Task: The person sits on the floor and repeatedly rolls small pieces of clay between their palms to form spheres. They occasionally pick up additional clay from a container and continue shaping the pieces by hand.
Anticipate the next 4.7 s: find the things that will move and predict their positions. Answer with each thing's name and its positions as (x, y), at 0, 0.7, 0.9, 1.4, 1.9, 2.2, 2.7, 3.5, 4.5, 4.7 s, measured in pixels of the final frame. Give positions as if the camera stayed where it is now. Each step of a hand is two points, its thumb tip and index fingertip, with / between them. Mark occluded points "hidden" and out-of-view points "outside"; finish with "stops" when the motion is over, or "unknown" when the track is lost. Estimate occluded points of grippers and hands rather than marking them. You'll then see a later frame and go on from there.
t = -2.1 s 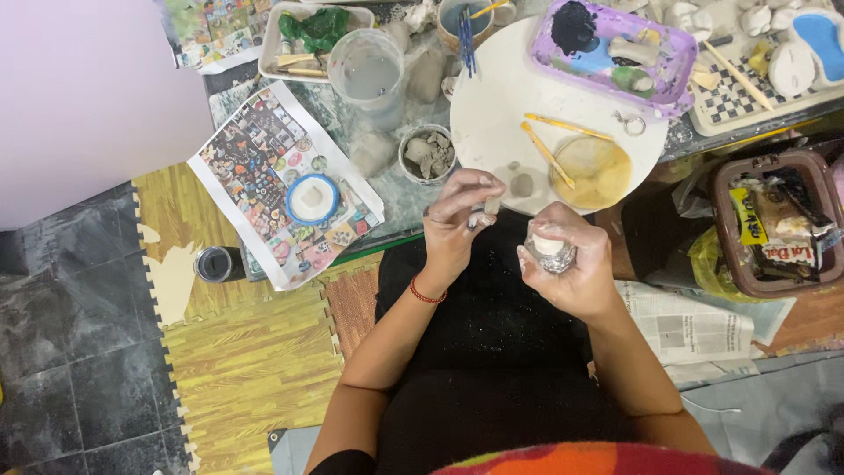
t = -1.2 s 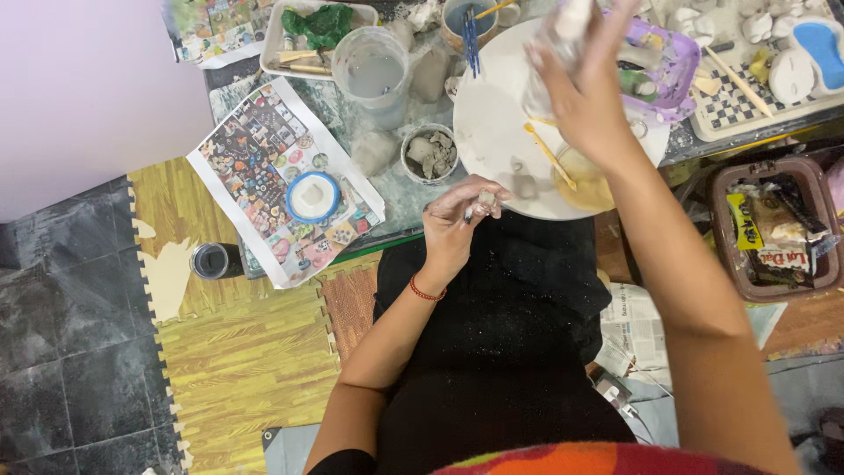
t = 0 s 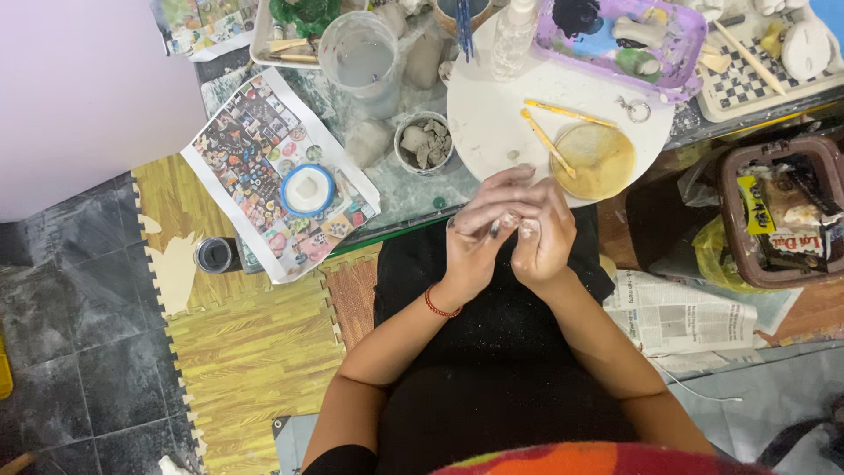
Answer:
left hand: (523, 219)/(535, 215) (523, 219)/(537, 182) (515, 236)/(544, 187) (525, 221)/(532, 196) (527, 233)/(529, 193) (526, 239)/(536, 205) (512, 237)/(534, 199) (522, 235)/(524, 208) (521, 234)/(516, 213) (524, 236)/(518, 215)
right hand: (524, 215)/(521, 204) (539, 210)/(526, 187) (548, 210)/(532, 195) (550, 224)/(519, 208) (528, 218)/(514, 216) (527, 226)/(516, 214) (532, 214)/(514, 207) (553, 251)/(517, 200) (552, 239)/(513, 216) (552, 234)/(515, 211)

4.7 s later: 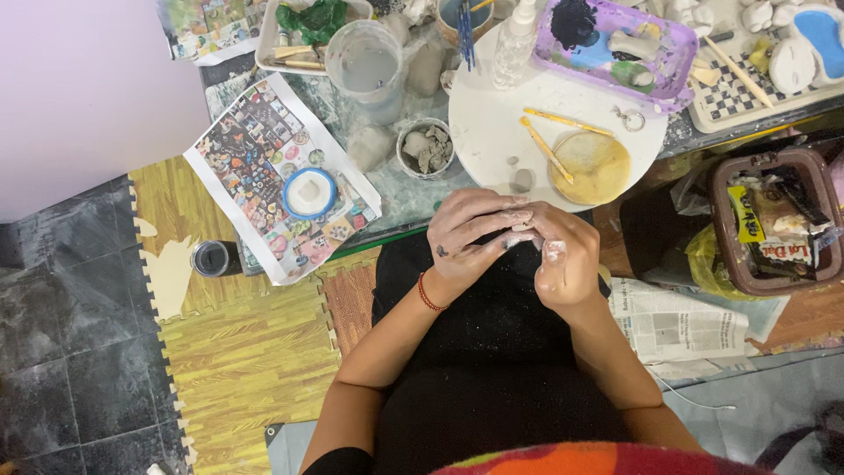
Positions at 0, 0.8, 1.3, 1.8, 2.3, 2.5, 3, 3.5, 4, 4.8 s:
left hand: (526, 237)/(520, 216) (515, 227)/(525, 213) (540, 245)/(551, 213) (530, 235)/(528, 203) (511, 213)/(514, 196) (514, 211)/(527, 190) (537, 233)/(540, 202) (521, 235)/(527, 218) (509, 241)/(521, 212) (508, 237)/(507, 211)
right hand: (554, 233)/(516, 212) (520, 225)/(521, 204) (554, 216)/(542, 202) (580, 249)/(516, 198) (574, 235)/(495, 215) (543, 209)/(506, 205) (548, 215)/(536, 219) (536, 226)/(526, 227) (528, 226)/(515, 230) (528, 234)/(511, 228)

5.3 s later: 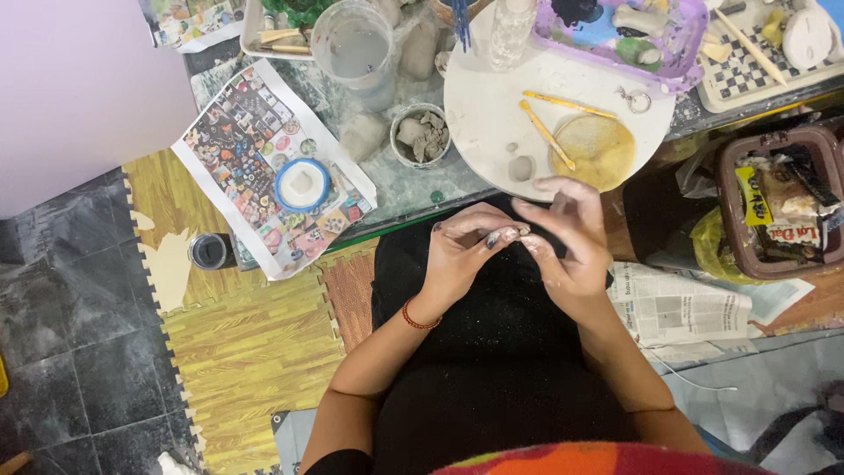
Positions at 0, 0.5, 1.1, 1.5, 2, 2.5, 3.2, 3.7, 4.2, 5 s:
small kneaded clay piece: (522, 234) (519, 227) (552, 229) (565, 234) (559, 233) (579, 229) (552, 236) (549, 235) (543, 237) (542, 239)
small grey clay lump: hidden hidden (488, 126) (493, 106) stops
tiny grey clay bit: hidden hidden hidden hidden hidden (560, 226) (492, 137) stops
left hand: (512, 237)/(517, 228) (507, 228)/(510, 229) (479, 141)/(485, 122) (539, 219)/(544, 203) (548, 242)/(551, 229) (547, 238)/(554, 219) (479, 159)/(489, 133) (518, 204)/(524, 193) (535, 240)/(541, 234) (535, 240)/(538, 231)
right hand: (518, 234)/(519, 211) (524, 231)/(543, 222) (560, 220)/(570, 219) (571, 231)/(582, 224) (561, 237)/(576, 231) (577, 226)/(590, 222) (554, 241)/(567, 230) (552, 237)/(563, 229) (546, 242)/(556, 232) (545, 251)/(556, 237)

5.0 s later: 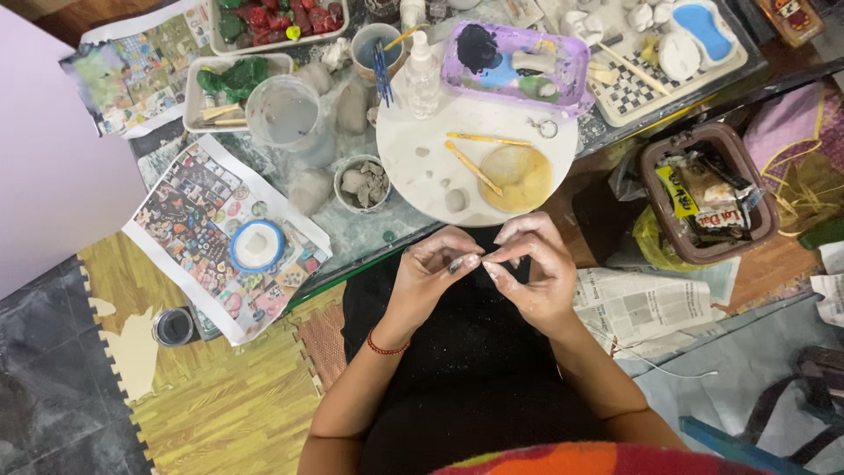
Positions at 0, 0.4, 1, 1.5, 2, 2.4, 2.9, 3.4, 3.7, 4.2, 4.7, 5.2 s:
small kneaded clay piece: (481, 260) (483, 271) (489, 282) (487, 304) (479, 299) (481, 267) (485, 262) (482, 251) (486, 250) (442, 268) (411, 266) (411, 278)
left hand: (476, 262)/(478, 254) (477, 279)/(474, 263) (484, 290)/(480, 276) (484, 315)/(480, 298) (476, 301)/(474, 292) (479, 266)/(482, 269) (480, 263)/(492, 264) (480, 249)/(505, 253) (478, 253)/(495, 255) (406, 217)/(459, 183) (360, 210)/(415, 167) (358, 213)/(418, 167)
right hand: (486, 270)/(492, 256) (488, 274)/(509, 255) (496, 283)/(514, 266) (494, 305)/(509, 276) (490, 300)/(499, 273) (481, 280)/(492, 262) (496, 265)/(502, 256) (492, 262)/(492, 246) (491, 259)/(495, 240) (453, 282)/(445, 266) (425, 319)/(415, 268) (437, 319)/(429, 265)

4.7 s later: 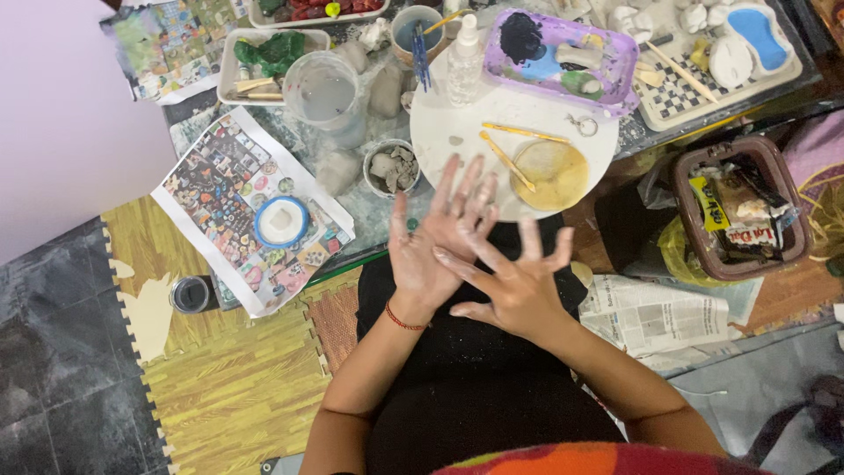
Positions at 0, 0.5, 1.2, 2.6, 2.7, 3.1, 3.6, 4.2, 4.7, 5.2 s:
small kneaded clay piece: (439, 253) (437, 265) (443, 267) (461, 267) (463, 269) (466, 269) (447, 263) (443, 263) (455, 269) (519, 248)
left hand: (395, 190)/(454, 152) (392, 193)/(457, 153) (392, 198)/(467, 156) (390, 213)/(473, 166) (392, 216)/(479, 169) (397, 213)/(486, 175) (377, 207)/(453, 166) (378, 216)/(448, 171) (387, 221)/(459, 172) (462, 224)/(461, 181)
right hand: (446, 308)/(442, 255) (458, 309)/(454, 254) (472, 309)/(463, 257) (470, 271)/(474, 257) (471, 271)/(477, 259) (472, 273)/(479, 258) (463, 301)/(461, 261) (457, 286)/(454, 263) (460, 277)/(468, 262) (513, 250)/(526, 242)

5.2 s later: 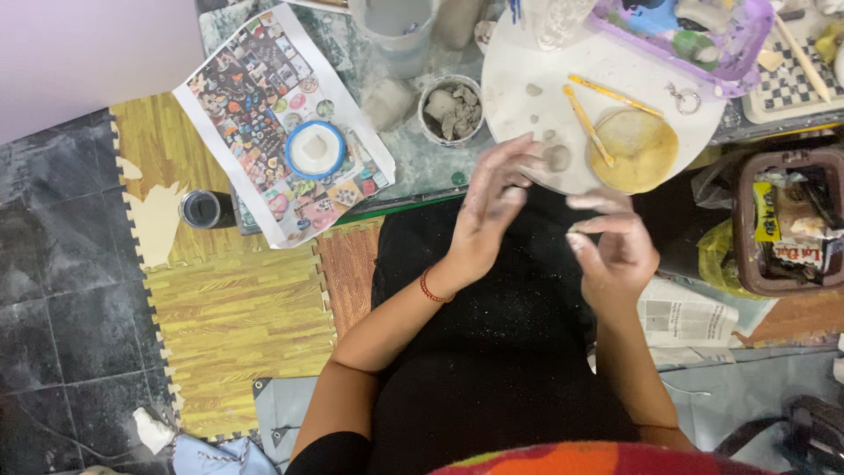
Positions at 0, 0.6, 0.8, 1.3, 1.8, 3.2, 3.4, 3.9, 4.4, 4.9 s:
small kneaded clay piece: (572, 231) (591, 219) (601, 218) (599, 236) (586, 254) (571, 245) (577, 251) (578, 252) hidden hidden
egg-shaped clay ball: (557, 157) (563, 161) (570, 183) (574, 223) (573, 236) (559, 228) (565, 236) (568, 237) (530, 172) (528, 161)
left hand: (520, 195)/(526, 143) (554, 185)/(567, 137) (556, 206)/(567, 164) (563, 246)/(558, 189) (560, 256)/(548, 198) (552, 250)/(544, 206) (555, 256)/(550, 212) (555, 257)/(551, 219) (528, 191)/(537, 160) (525, 182)/(528, 142)
right hand: (564, 232)/(582, 226) (595, 221)/(607, 211) (600, 220)/(612, 212) (596, 241)/(617, 235) (586, 258)/(593, 255) (583, 243)/(583, 241) (585, 244)/(586, 239) (585, 248)/(589, 232) (590, 193)/(602, 194) (551, 157)/(558, 138)

